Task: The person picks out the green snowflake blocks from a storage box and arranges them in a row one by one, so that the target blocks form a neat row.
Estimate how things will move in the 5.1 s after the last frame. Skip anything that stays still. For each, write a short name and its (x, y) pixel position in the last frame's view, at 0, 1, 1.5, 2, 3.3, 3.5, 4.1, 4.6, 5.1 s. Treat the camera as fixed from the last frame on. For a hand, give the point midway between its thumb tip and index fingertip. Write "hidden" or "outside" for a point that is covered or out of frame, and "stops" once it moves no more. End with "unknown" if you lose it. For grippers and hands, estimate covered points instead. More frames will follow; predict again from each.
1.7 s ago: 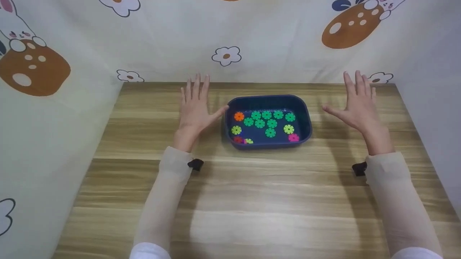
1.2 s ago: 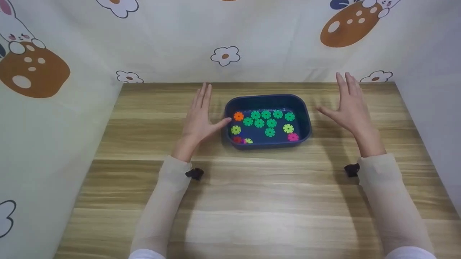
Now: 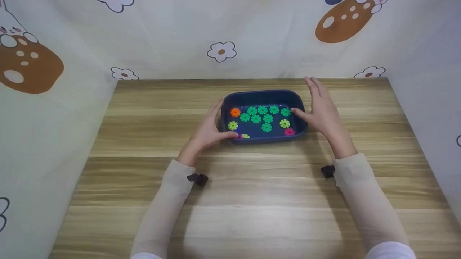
green snowflake block: (245, 117) (245, 117) (245, 117) (245, 117) (241, 121) (240, 124) (242, 115) (247, 107) (257, 97)
right hand: (296, 95) (270, 101) (255, 104) (244, 109) (240, 123) (238, 124) (239, 112) (246, 106) (257, 95)

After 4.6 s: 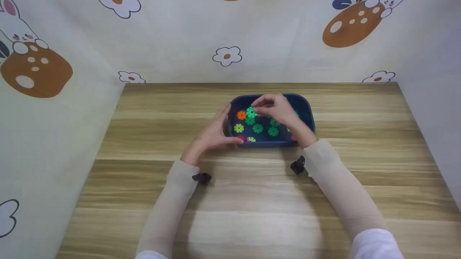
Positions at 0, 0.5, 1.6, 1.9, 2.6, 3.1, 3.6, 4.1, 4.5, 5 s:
green snowflake block: (251, 112) (262, 102) (299, 87) (306, 85) (314, 90) (317, 99) (317, 102) stops
right hand: (251, 110) (262, 100) (299, 86) (307, 84) (316, 91) (318, 99) (319, 101) (322, 98) (321, 96) (318, 95)

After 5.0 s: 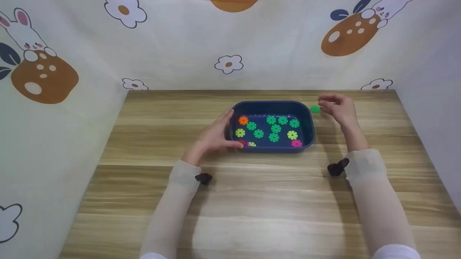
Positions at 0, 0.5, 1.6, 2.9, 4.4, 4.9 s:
right hand: (318, 101) (306, 98) (275, 109) (255, 134) (250, 135) (253, 127)

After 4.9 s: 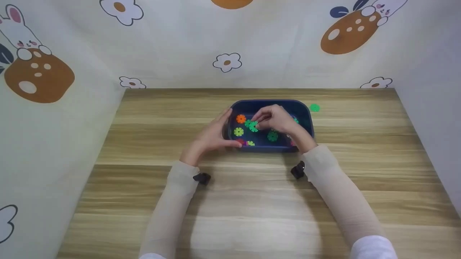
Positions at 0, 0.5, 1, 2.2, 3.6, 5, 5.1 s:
green snowflake block: (254, 126) (264, 114) (278, 105) (317, 96) (327, 104) (325, 107) (324, 108)
right hand: (251, 126) (262, 114) (276, 104) (316, 96) (326, 105) stops

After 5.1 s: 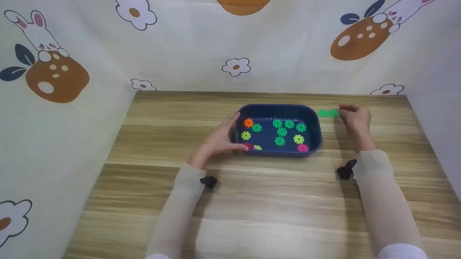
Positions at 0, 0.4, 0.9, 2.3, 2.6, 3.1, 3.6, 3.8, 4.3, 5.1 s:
right hand: (337, 110) (338, 106) (329, 102) (269, 106) (263, 110) (260, 113) (257, 117) (254, 120) (254, 129) (256, 128)

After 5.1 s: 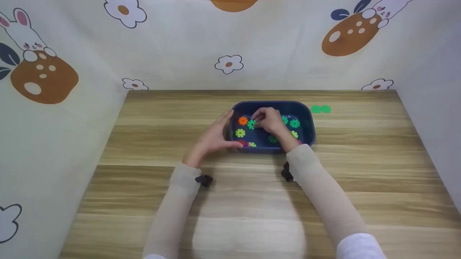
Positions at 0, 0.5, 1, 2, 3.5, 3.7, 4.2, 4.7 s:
green snowflake block: (252, 124) (251, 125) (253, 122) (265, 112) (314, 93) (319, 92) (329, 94) (336, 97)
right hand: (251, 125) (251, 123) (252, 121) (264, 110) (314, 91) (319, 91) (329, 94) (335, 97)

